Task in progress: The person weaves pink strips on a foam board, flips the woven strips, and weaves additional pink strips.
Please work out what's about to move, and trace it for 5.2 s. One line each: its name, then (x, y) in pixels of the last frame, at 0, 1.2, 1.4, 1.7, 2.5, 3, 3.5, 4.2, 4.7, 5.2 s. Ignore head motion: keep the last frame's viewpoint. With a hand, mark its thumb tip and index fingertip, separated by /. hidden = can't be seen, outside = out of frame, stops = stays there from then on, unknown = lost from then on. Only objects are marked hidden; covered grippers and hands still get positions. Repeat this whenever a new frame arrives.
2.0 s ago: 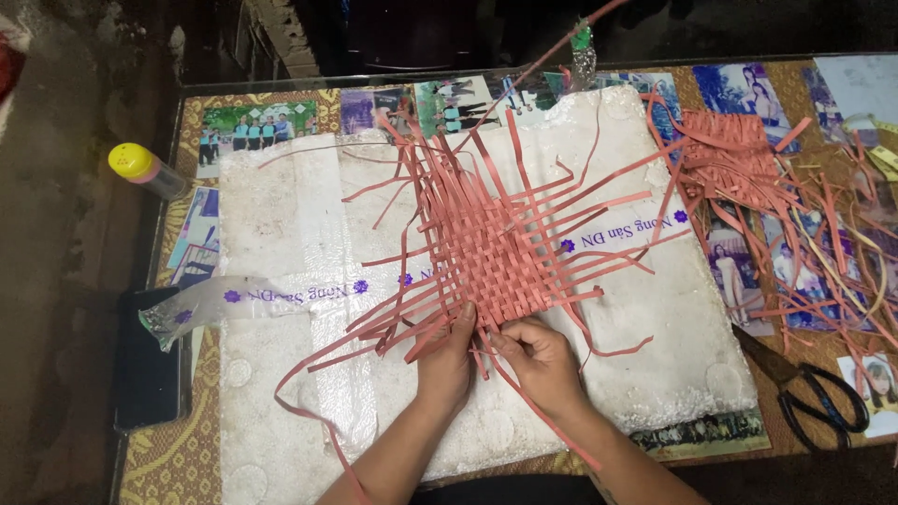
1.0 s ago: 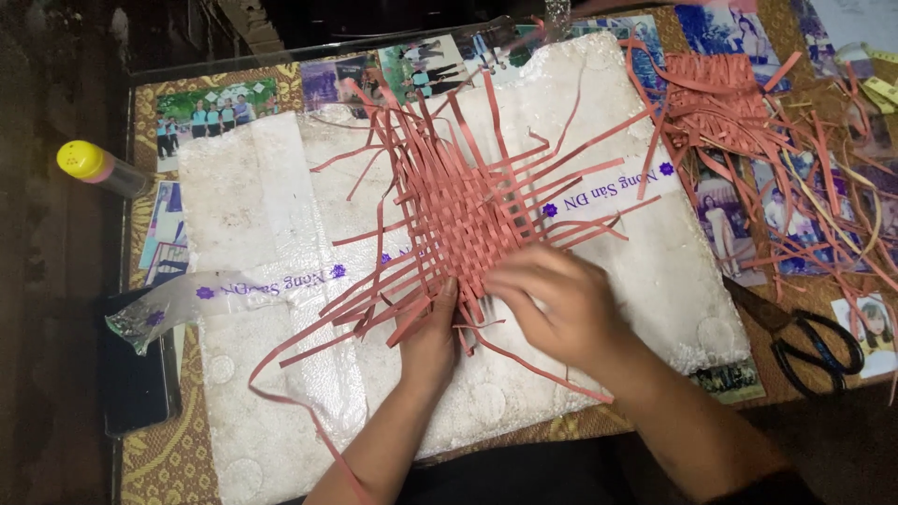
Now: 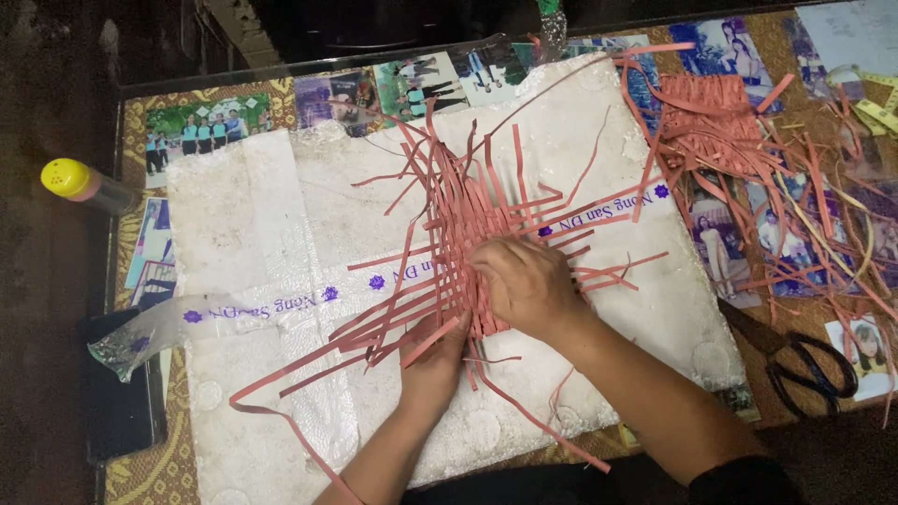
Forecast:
large pink woven mat with loose strip ends: (474, 238) (490, 240) (488, 238) (495, 249) (509, 262) (506, 263) (516, 267) (513, 270) (520, 273) (525, 277)
left hand: (479, 305)/(477, 309) (490, 322)/(485, 300) (489, 326)/(490, 316) (489, 320)/(490, 307) (471, 305)/(489, 322) (462, 309)/(482, 307) (481, 308)/(491, 329) (465, 314)/(490, 348) (475, 321)/(491, 319) (480, 316)/(496, 328)
right hand: (480, 260)/(470, 263) (490, 285)/(481, 251) (490, 293)/(483, 294) (506, 300)/(494, 306) (505, 313)/(499, 325) (495, 325)/(489, 334) (494, 330)/(496, 340) (494, 332)/(494, 352) stops

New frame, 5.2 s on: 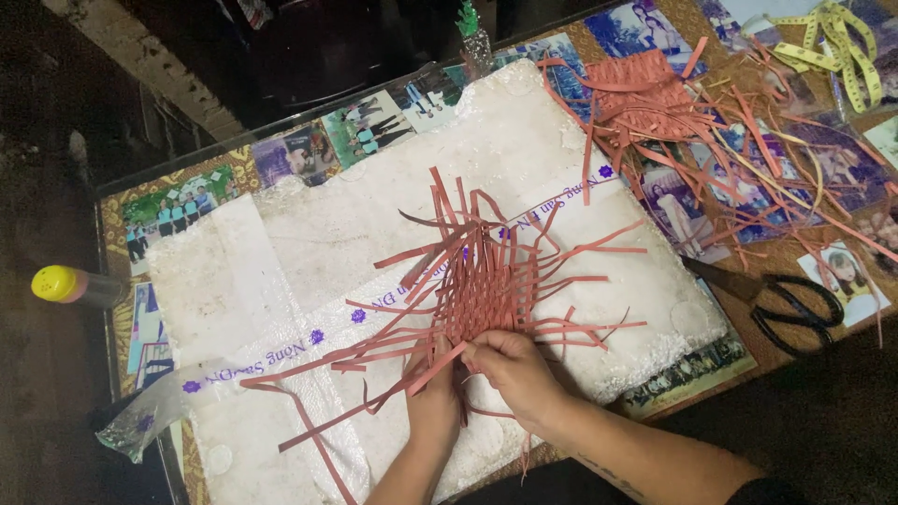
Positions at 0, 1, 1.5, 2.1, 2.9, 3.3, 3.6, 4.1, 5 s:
large pink woven mat with loose strip ends: (481, 289) (464, 282) (463, 287) (472, 287) (463, 290) (470, 289) (472, 287) (460, 274) (448, 312)
left hand: (443, 337)/(463, 345) (441, 339)/(454, 337) (444, 338)/(458, 335) (444, 340)/(461, 342) (430, 342)/(455, 356) (442, 340)/(459, 372) (443, 344)/(459, 361) (432, 334)/(445, 334) unknown
right hand: (465, 347)/(466, 363) (464, 342)/(465, 353) (467, 343)/(468, 353) (458, 340)/(476, 361) (458, 352)/(484, 369) (467, 349)/(487, 367) (466, 346)/(484, 366) (457, 339)/(470, 354) (476, 356)/(481, 361)

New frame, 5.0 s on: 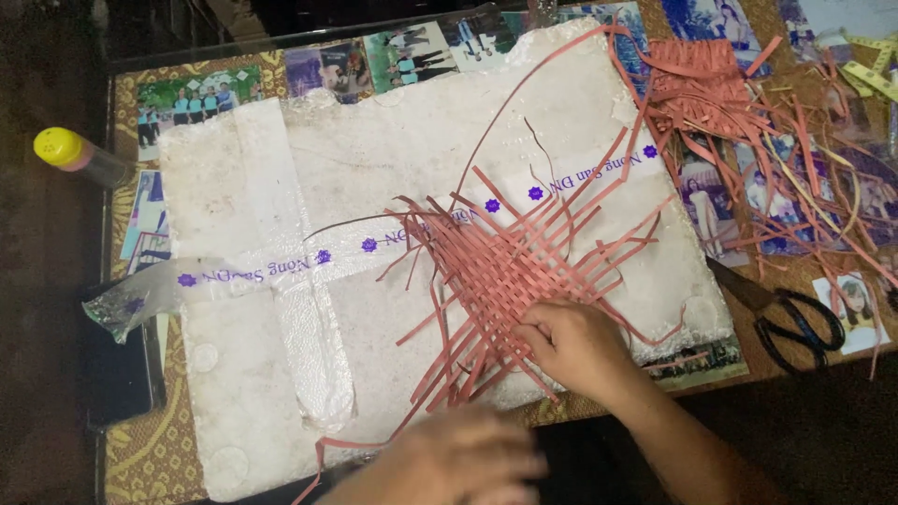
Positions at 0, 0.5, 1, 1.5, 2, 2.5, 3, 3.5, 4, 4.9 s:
right hand: (525, 329)/(527, 335) (534, 338)/(536, 348) (529, 336)/(542, 355) (520, 331)/(532, 346) (513, 341)/(505, 341) (504, 339)/(501, 342) (515, 340)/(509, 345) (511, 340)/(503, 339) (506, 341)/(498, 340) (507, 335)/(511, 340)

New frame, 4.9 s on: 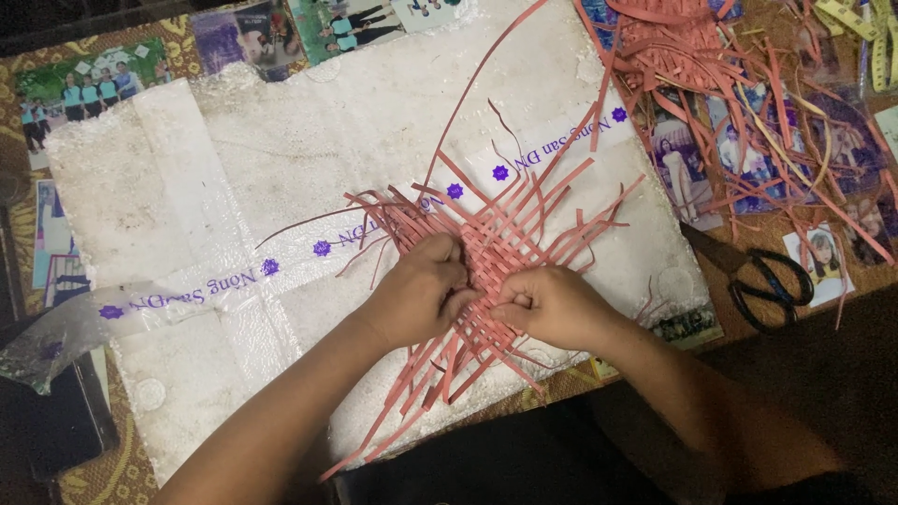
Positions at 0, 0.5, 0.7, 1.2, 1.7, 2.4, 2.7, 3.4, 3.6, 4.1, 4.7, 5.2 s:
large pink woven mat with loose strip ends: (484, 262) (485, 260) (486, 260) (497, 263) (495, 264) (469, 280) (467, 280) (464, 292) (462, 291) (459, 270) (465, 279) (470, 281)
left hand: (479, 298)/(457, 292) (478, 292)/(469, 299) (482, 288)/(468, 297) (482, 292)/(466, 287) (474, 274)/(467, 282) (432, 367)/(420, 346) (451, 364)/(439, 351) (456, 349)/(461, 391) (447, 327)/(457, 353) (440, 302)/(446, 336) (450, 311)/(445, 354) (467, 320)/(458, 361)
right hand: (504, 313)/(507, 318) (501, 310)/(519, 318) (512, 327)/(514, 318) (521, 341)/(526, 331) (523, 343)/(527, 329) (470, 313)/(450, 292) (470, 315)/(454, 291) (483, 336)/(473, 334) (484, 336)/(472, 327) (477, 324)/(460, 306) (488, 324)/(487, 336) (487, 323)/(487, 332)

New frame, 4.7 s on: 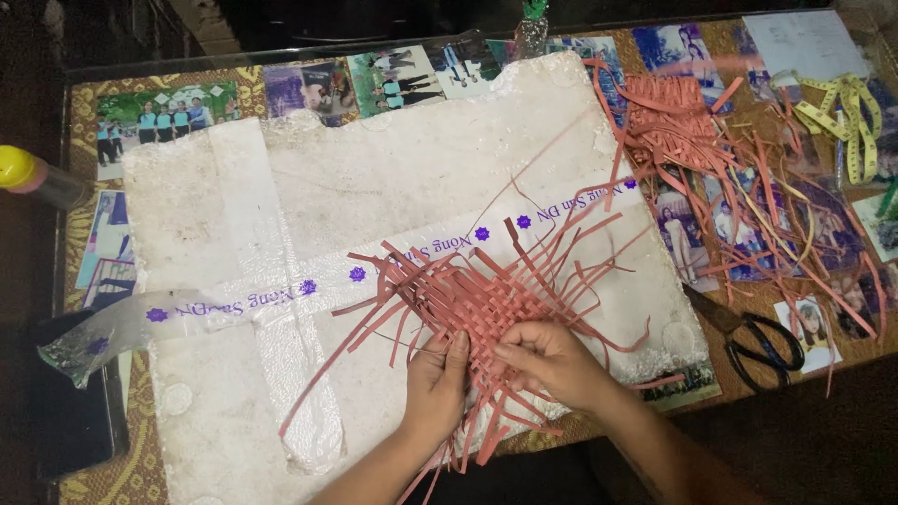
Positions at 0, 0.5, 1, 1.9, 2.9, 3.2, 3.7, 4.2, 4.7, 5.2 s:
large pink woven mat with loose strip ends: (480, 309) (483, 310) (484, 320) (488, 326) (481, 318) (478, 315) (480, 319) (474, 314) (466, 316) (464, 314)
left hand: (464, 336)/(457, 377) (479, 346)/(469, 384) (484, 356)/(475, 386) (491, 359)/(494, 346) (481, 354)/(474, 348) (467, 342)/(446, 348) (472, 347)/(446, 375) (465, 337)/(470, 333) (456, 335)/(465, 330) (457, 336)/(456, 357)
right hand: (498, 352)/(496, 364) (497, 352)/(496, 361) (501, 362)/(508, 373) (501, 363)/(508, 373) (497, 358)/(490, 360) (497, 361)/(500, 374) (502, 359)/(512, 374) (498, 361)/(493, 359) (488, 361)/(490, 359) (482, 356)/(498, 360)

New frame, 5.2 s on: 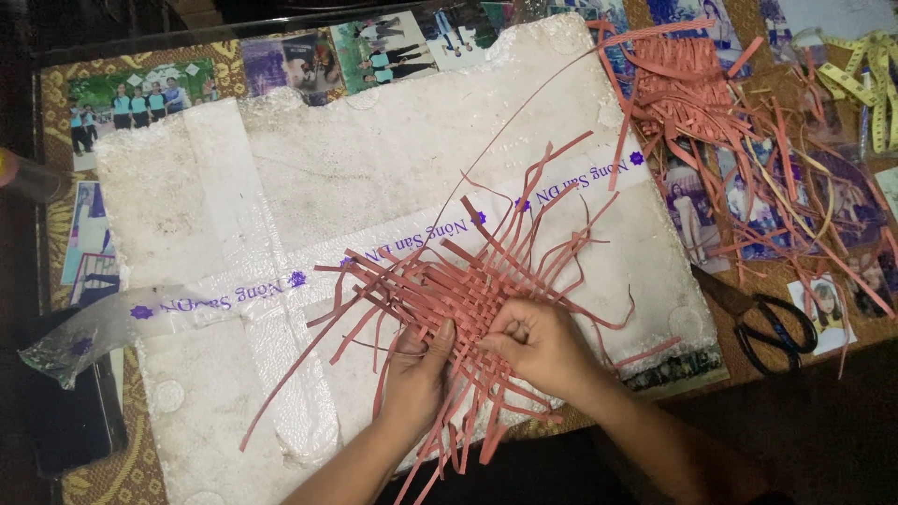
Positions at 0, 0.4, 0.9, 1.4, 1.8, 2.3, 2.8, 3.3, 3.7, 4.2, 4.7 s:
left hand: (453, 325)/(452, 347) (437, 313)/(445, 296) (438, 399)/(439, 379) (453, 354)/(441, 324) (454, 350)/(441, 321) (454, 337)/(450, 334) (444, 341)/(445, 326) (443, 333)/(442, 331) (457, 338)/(446, 326) (452, 336)/(446, 335) (443, 341)/(441, 338)
right hand: (480, 344)/(496, 348) (488, 344)/(490, 331) (475, 369)/(477, 342) (474, 369)/(475, 346) (481, 366)/(478, 345) (480, 369)/(476, 352) (481, 378)/(480, 354) (483, 378)/(481, 354) (485, 380)/(487, 357) stops

